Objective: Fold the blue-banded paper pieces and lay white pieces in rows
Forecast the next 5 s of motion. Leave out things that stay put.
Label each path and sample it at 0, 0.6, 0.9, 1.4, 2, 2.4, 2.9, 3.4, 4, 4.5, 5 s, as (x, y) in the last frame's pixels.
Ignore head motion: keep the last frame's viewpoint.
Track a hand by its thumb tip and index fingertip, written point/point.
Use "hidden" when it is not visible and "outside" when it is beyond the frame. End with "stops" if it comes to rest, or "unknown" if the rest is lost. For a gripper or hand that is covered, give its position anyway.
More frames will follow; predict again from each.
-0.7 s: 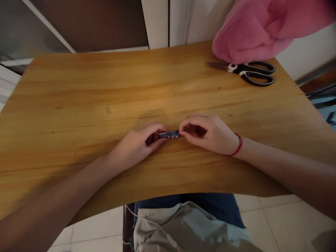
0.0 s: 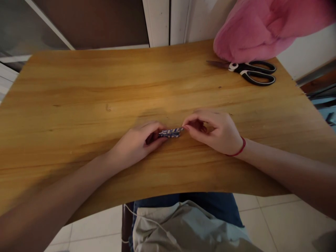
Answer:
right hand: (186, 126)/(184, 128) (185, 123)/(184, 124) (182, 130)/(176, 132) (186, 138)/(185, 132) (182, 135)/(180, 135) (183, 135)/(181, 133) (183, 133)/(181, 133) (182, 132)/(179, 133) (190, 127)/(189, 127) (187, 128)/(185, 129) (185, 132)/(182, 133)

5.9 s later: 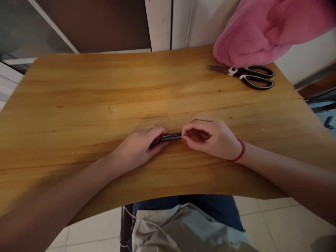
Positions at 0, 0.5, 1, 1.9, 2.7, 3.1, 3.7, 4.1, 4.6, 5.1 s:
left hand: (167, 143)/(168, 138) (166, 142)/(163, 135) (165, 140)/(168, 137) (167, 141)/(167, 134) (169, 140)/(164, 141) (169, 142)/(168, 138) (168, 137)/(167, 137) (167, 136)/(165, 138) (167, 139)/(166, 135) (164, 137)/(163, 127)
right hand: (186, 137)/(184, 137) (186, 133)/(184, 133) (189, 133)/(193, 125) (183, 131)/(185, 130) (179, 138)/(180, 136) (180, 137)/(181, 136) (181, 134)/(181, 134) (182, 133)/(182, 133) (180, 134)/(182, 132) (182, 129)/(181, 127)

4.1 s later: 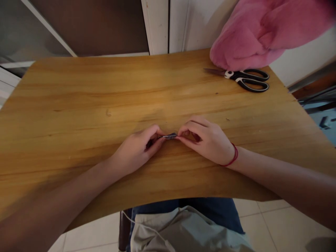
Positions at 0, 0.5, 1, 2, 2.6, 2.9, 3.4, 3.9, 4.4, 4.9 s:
stack of blue-banded paper pieces: (170, 137) (169, 137) (169, 135) (170, 135) (168, 137) (168, 137) (168, 140) (168, 140) (168, 144) (168, 141)
blue-banded paper piece with white back: hidden hidden hidden hidden (176, 120) (170, 126) stops
blue-banded paper piece with white back: hidden hidden hidden hidden (180, 124) (180, 124) (180, 124) (184, 129) (183, 130) (173, 137)
left hand: (165, 139)/(163, 140) (165, 142)/(164, 137) (162, 140)/(161, 130) (164, 140)/(161, 140) (163, 140)/(161, 140) (163, 140)/(162, 126) (165, 143)/(167, 138) (164, 142)/(166, 139) (166, 146)/(167, 144) (164, 145)/(165, 140)
right hand: (180, 135)/(179, 136) (178, 137)/(179, 135) (180, 132)/(179, 130) (181, 131)/(180, 130) (185, 123)/(184, 121) (179, 133)/(176, 132) (180, 134)/(175, 131) (183, 133)/(184, 126) (188, 134)/(189, 135) (187, 138)/(174, 141)

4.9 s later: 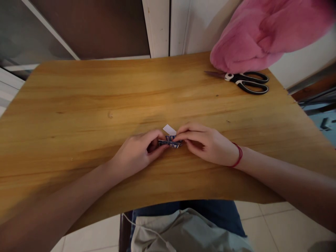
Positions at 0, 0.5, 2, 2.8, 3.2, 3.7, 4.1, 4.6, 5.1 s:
stack of blue-banded paper pieces: (170, 143) (169, 146) (171, 151) (170, 144) (171, 143) (167, 142) (167, 139) (167, 140) (171, 139)
blue-banded paper piece with white back: (170, 130) (170, 130) (175, 143) (176, 139) hidden hidden hidden hidden hidden
left hand: (166, 147)/(166, 142) (166, 149)/(169, 146) (168, 153)/(168, 150) (165, 148)/(168, 144) (166, 146)/(166, 135) (164, 144)/(165, 140) (165, 144)/(165, 136) (165, 143)/(165, 137) (165, 144)/(167, 138)
right hand: (188, 140)/(175, 142) (183, 135)/(174, 131) (180, 140)/(181, 140) (186, 141)/(174, 137) (184, 146)/(172, 130) (180, 144)/(175, 131) (177, 143)/(175, 135) (177, 141)/(175, 137) (178, 142)/(176, 138)

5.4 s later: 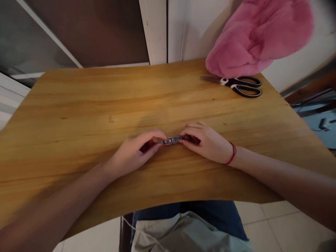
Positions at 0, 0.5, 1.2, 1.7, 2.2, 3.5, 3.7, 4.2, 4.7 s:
left hand: (159, 145)/(164, 139) (160, 141)/(165, 137) (158, 138)/(162, 132) (163, 144)/(171, 142) (165, 146)/(165, 145) (166, 150)/(168, 143) (166, 151)/(168, 143) (161, 144)/(166, 141) (160, 136)/(165, 136)
right hand: (180, 141)/(180, 140) (178, 144)/(177, 138) (177, 146)/(174, 144) (177, 146)/(177, 143) (175, 148)/(178, 143) (181, 148)/(176, 144) (178, 147)/(177, 144) (177, 146)/(178, 143) (176, 144)/(177, 139)

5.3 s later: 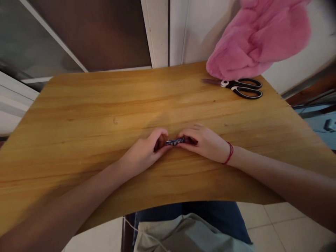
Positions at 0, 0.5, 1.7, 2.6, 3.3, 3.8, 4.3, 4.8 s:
stack of blue-banded paper pieces: (175, 141) (174, 141) (174, 140) (175, 139) (164, 143) (153, 102) (154, 100) (152, 100)
left hand: (169, 146)/(167, 139) (168, 144)/(169, 141) (157, 128)/(157, 127) (166, 141)/(168, 139) (168, 139)/(169, 131) (163, 104)/(161, 104) (162, 102)/(161, 99) (159, 101)/(157, 99)
right hand: (177, 145)/(178, 141) (179, 143)/(179, 141) (177, 143)/(180, 140) (178, 142)/(176, 137) (173, 152)/(166, 141) (154, 100)/(157, 104) (158, 95)/(160, 99) (161, 93)/(160, 95)

